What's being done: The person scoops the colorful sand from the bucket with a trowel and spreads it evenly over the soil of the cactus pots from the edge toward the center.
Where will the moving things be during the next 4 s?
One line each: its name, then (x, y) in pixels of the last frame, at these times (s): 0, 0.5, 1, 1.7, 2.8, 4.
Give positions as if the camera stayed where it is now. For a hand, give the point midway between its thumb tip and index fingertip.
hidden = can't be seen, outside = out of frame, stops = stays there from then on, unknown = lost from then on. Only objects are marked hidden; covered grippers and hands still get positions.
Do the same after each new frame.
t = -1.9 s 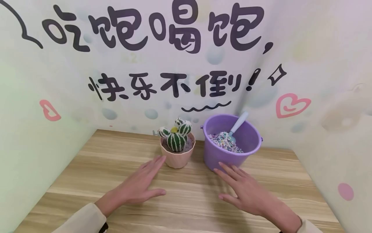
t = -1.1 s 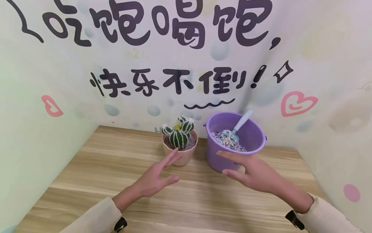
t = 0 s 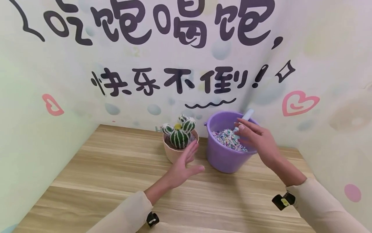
left hand: (199, 152) (203, 147) (207, 145) (211, 143) (218, 142) (218, 142)
right hand: (237, 123) (246, 113) (248, 111) (248, 112) (245, 114) (248, 111)

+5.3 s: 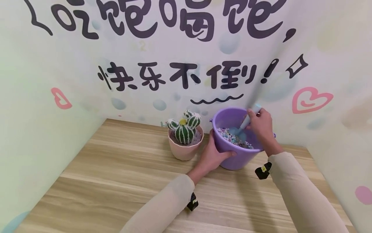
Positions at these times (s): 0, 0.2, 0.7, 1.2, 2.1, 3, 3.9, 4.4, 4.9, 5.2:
light blue trowel: (244, 126) (244, 127) (245, 129) (244, 129) (246, 124) (250, 122) (257, 125) (259, 129) (260, 134) (259, 137)
left hand: (224, 138) (224, 138) (224, 139) (224, 139) (223, 138) (218, 143) (206, 151) (193, 152) (176, 144) (171, 140)
right hand: (248, 110) (247, 111) (251, 113) (253, 113) (257, 111) (264, 108) (275, 111) (278, 117) (282, 123) (282, 125)

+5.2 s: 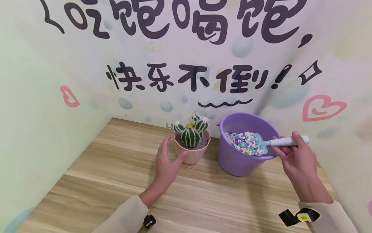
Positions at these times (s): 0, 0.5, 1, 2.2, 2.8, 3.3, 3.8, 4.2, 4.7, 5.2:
light blue trowel: (268, 143) (267, 150) (263, 158) (253, 168) (247, 167) (245, 165) (245, 166) (244, 165) stops
cactus in a pink pot: (192, 141) (192, 141) (191, 141) (195, 150) (197, 154) (198, 158) (199, 161) stops
left hand: (178, 142) (180, 141) (183, 142) (188, 149) (188, 151) (188, 154) (189, 157) stops
right hand: (293, 132) (293, 139) (288, 147) (277, 157) (271, 156) (268, 156) (268, 156) (266, 156) (263, 154) (264, 153)

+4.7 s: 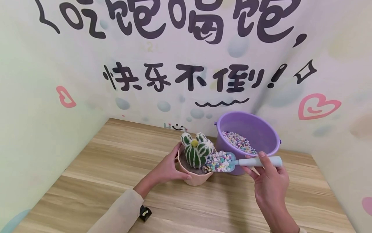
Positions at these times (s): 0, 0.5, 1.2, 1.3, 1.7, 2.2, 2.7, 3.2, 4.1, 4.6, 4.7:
right hand: (260, 153) (260, 152) (259, 148) (260, 148) (261, 148) (261, 147) (260, 147) (260, 147) (259, 145) (257, 143) (256, 141)

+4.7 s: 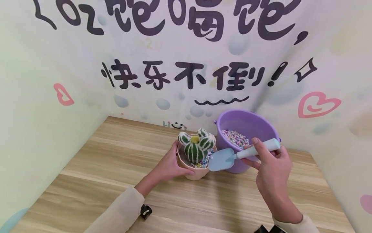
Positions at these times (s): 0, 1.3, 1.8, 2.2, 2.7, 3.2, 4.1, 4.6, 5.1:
light blue trowel: (239, 155) (241, 135) (249, 127) (258, 122) (260, 119) (258, 120) (247, 123) (246, 124) (243, 126)
cactus in a pink pot: (196, 155) (196, 152) (196, 152) (196, 151) (196, 150) (196, 146) stops
left hand: (188, 153) (188, 152) (191, 149) (191, 149) (190, 147) stops
right hand: (256, 140) (254, 117) (263, 108) (275, 101) (275, 101) (271, 104) (251, 110) (249, 112) (248, 112)

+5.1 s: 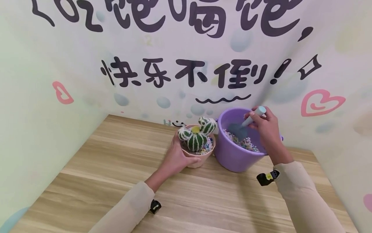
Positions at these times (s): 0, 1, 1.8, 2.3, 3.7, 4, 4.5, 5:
light blue trowel: (245, 124) (250, 131) (245, 129) (247, 132) (247, 128) (249, 126) (253, 123) (258, 122)
right hand: (250, 111) (262, 113) (250, 112) (256, 114) (262, 113) (264, 112) (270, 110) (278, 111)

